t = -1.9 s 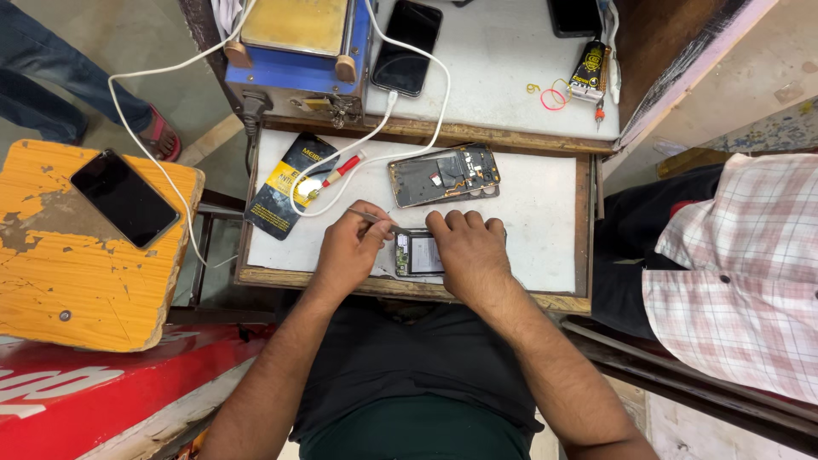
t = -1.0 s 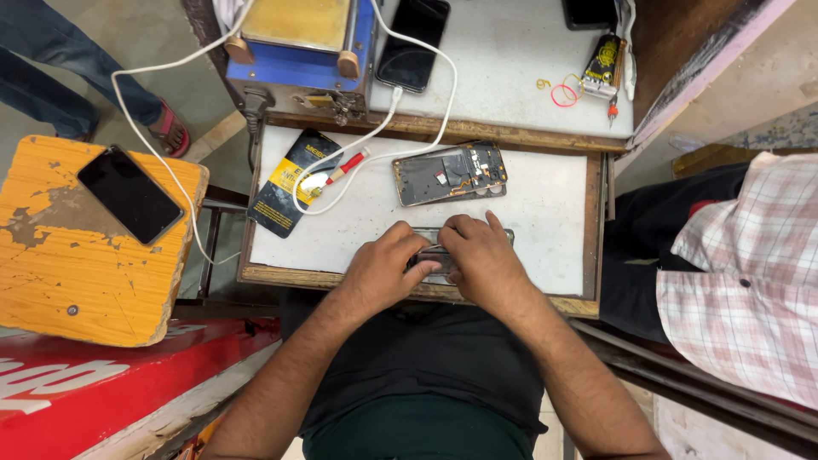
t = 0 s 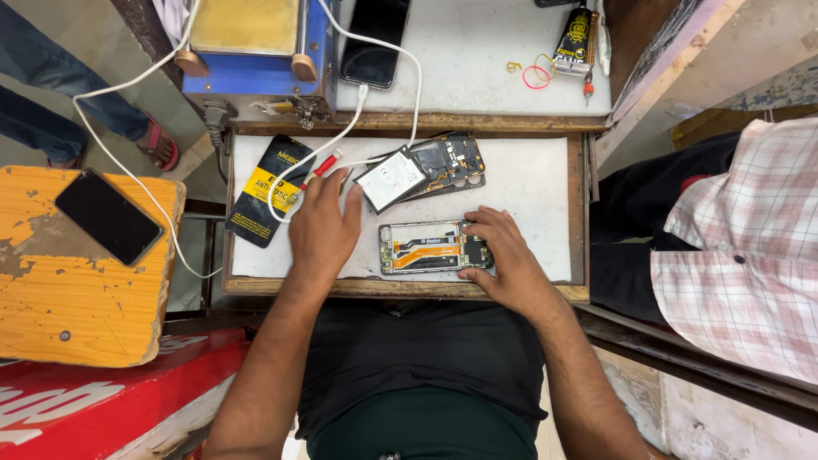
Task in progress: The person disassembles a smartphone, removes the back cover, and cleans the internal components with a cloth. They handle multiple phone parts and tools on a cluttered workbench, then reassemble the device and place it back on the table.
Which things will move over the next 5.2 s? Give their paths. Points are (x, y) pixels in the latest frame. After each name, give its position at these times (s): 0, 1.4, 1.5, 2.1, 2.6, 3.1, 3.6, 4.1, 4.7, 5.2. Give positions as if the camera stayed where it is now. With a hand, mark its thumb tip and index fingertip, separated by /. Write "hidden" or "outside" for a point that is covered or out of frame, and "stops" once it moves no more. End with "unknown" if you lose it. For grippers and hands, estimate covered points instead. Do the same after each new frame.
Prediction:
phone chassis with circuit board and orange ribbon: (435, 248) (442, 256) (442, 254) (462, 246) (466, 244) (458, 246) (456, 248) (439, 241) (448, 240) (446, 216)
left hand: (356, 193)/(342, 176) (457, 236)/(471, 235) (462, 233)/(474, 229) (451, 245)/(468, 236) (465, 247)/(459, 232) (446, 243)/(454, 229) (450, 245)/(465, 231) (406, 222)/(415, 214) (445, 276)/(462, 220) (423, 240)/(453, 205)
right hand: (458, 279)/(465, 230) (460, 273)/(479, 203) (461, 272)/(480, 201) (464, 274)/(493, 207) (466, 273)/(492, 206) (464, 275)/(491, 207) (464, 274)/(492, 209) (462, 274)/(492, 208) (471, 269)/(506, 217) (473, 216)/(481, 188)

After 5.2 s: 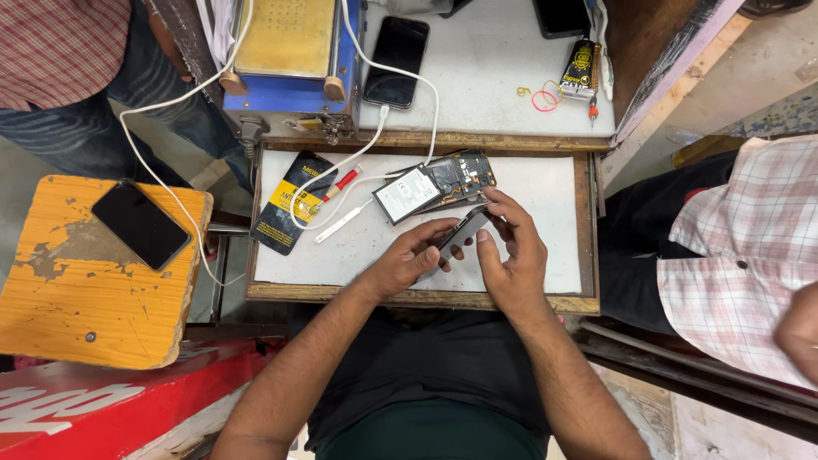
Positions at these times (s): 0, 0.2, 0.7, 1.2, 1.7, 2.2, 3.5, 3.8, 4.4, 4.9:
phone chassis with circuit board and orange ribbon: (456, 231) (456, 229) (464, 227) (463, 225) (468, 229) (465, 234) (447, 223) (444, 228) (415, 196) (445, 254)
phone display with yellow backing: (464, 236) (464, 236) (468, 234) (465, 229) (472, 234) (468, 243) (473, 254) (490, 259) (496, 257) (562, 256)
left hand: (433, 254)/(462, 222) (433, 253)/(462, 225) (435, 255)/(459, 224) (438, 257)/(460, 219) (440, 263)/(460, 224) (451, 269)/(465, 229) (442, 253)/(447, 215) (448, 260)/(438, 203) (418, 248)/(364, 176) (442, 290)/(446, 244)
right hand: (483, 232)/(490, 205) (484, 232)/(491, 210) (495, 224)/(492, 214) (471, 242)/(484, 210) (491, 238)/(492, 227) (480, 252)/(497, 228) (492, 247)/(517, 214) (504, 242)/(536, 204) (528, 230)/(524, 195) (596, 228)/(567, 203)

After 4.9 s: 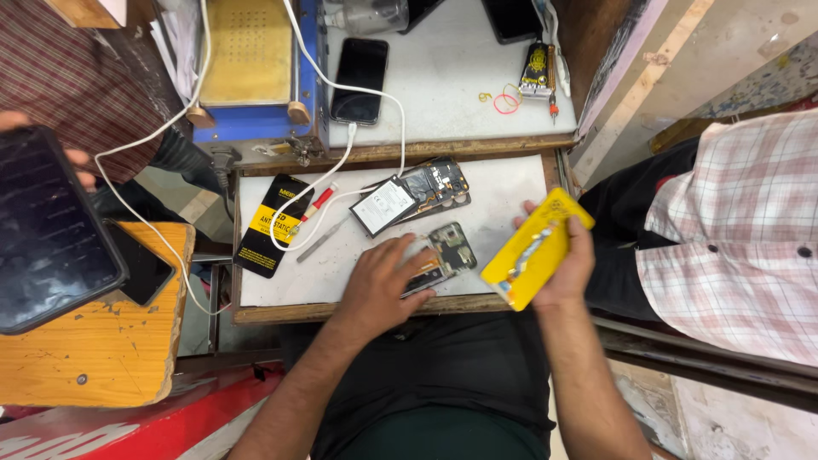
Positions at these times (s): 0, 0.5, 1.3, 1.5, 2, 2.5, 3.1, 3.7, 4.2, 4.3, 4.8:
phone display with yellow backing: (537, 249) outside outside outside hidden hidden hidden hidden hidden hidden hidden
left hand: (432, 295)/(431, 249) (449, 307)/(451, 280) (368, 331)/(357, 304) (363, 306)/(341, 281) (339, 291)/(318, 270) (345, 299)/(329, 274) (346, 295)/(331, 269) (348, 312)/(332, 288) (346, 295)/(328, 267) (345, 266)/(331, 233) (338, 285)/(328, 249)
right hand: (576, 218)/(546, 197) outside outside outside outside outside (603, 260)/(610, 252) (423, 300)/(427, 275) (405, 300)/(401, 279) (403, 298)/(399, 272) (397, 301)/(390, 276)

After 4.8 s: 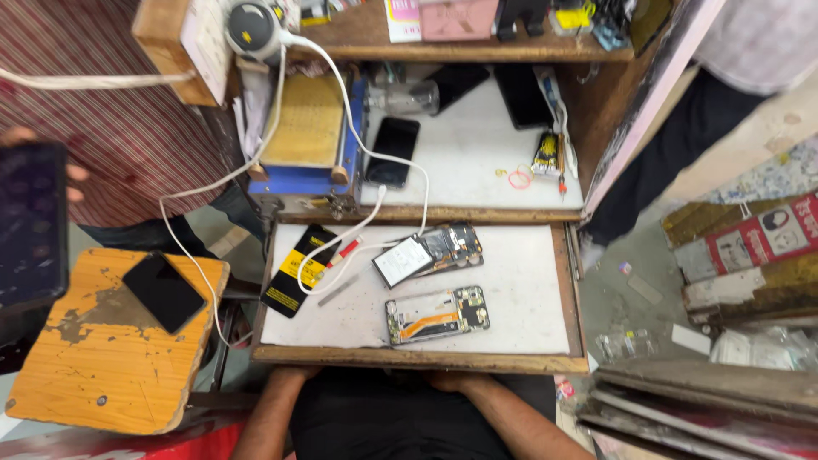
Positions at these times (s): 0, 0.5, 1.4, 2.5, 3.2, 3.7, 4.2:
phone chassis with circuit board and orange ribbon: (437, 314) (437, 314) (441, 303) (457, 281) (452, 288) (446, 289) (440, 292)
left hand: (346, 336)/(341, 299) (392, 388)/(391, 372) (395, 297)/(396, 290) (411, 309)/(402, 266) (404, 312)/(398, 277) (386, 303)/(392, 293) (382, 299)/(426, 303)
right hand: (402, 358)/(398, 331) (481, 385)/(453, 374) (482, 280)/(482, 275) (498, 277)/(494, 259) (492, 285)/(490, 263) (489, 292)/(489, 257) (478, 298)/(482, 259)

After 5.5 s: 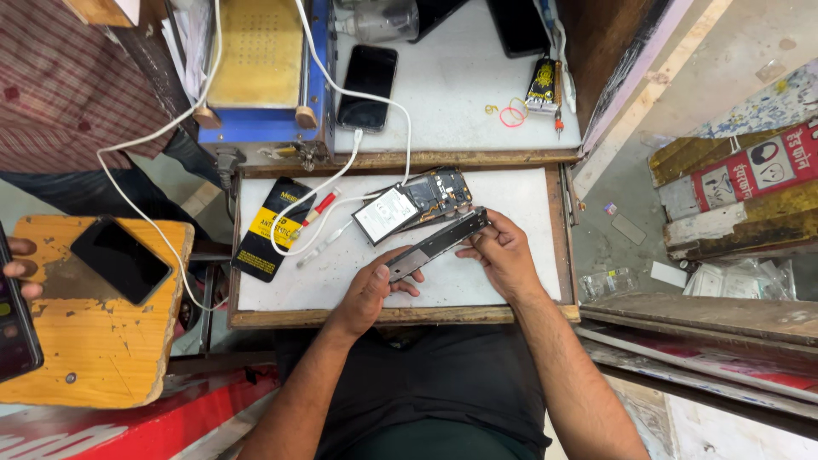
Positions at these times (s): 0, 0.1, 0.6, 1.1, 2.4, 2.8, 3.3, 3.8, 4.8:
right hand: (476, 237)/(470, 209) (471, 241)/(468, 208) (475, 231)/(470, 204) (485, 227)/(472, 211) (481, 237)/(473, 211) (475, 242)/(472, 210) (486, 231)/(472, 213) (467, 240)/(467, 209) (460, 246)/(470, 202)

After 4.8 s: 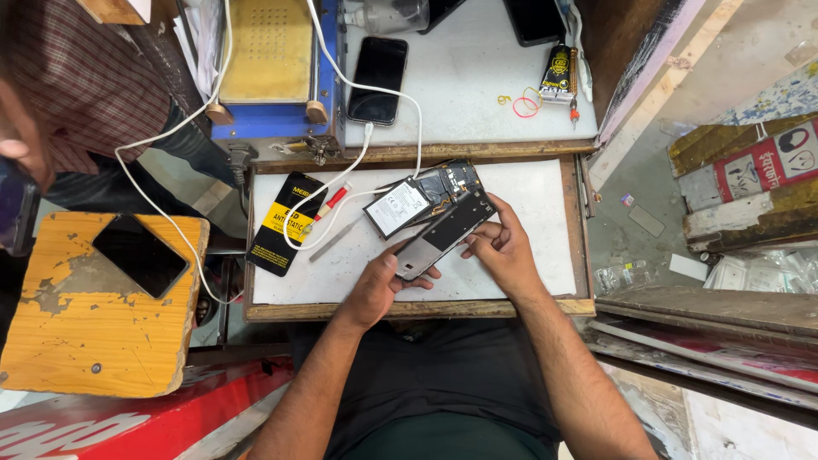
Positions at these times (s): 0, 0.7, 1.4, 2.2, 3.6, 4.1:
phone chassis with circuit board and orange ribbon: (445, 234) (458, 239) (454, 237) (465, 260) (436, 256) (436, 256)
left hand: (392, 257)/(429, 241) (419, 272)/(442, 245) (412, 274)/(436, 247) (327, 272)/(301, 243) (312, 130)/(294, 133) (303, 144)/(296, 136)
right hand: (472, 239)/(482, 195) (502, 212)/(486, 196) (482, 227)/(486, 192) (463, 235)/(442, 223) (511, 225)/(500, 213) (501, 233)/(491, 222)

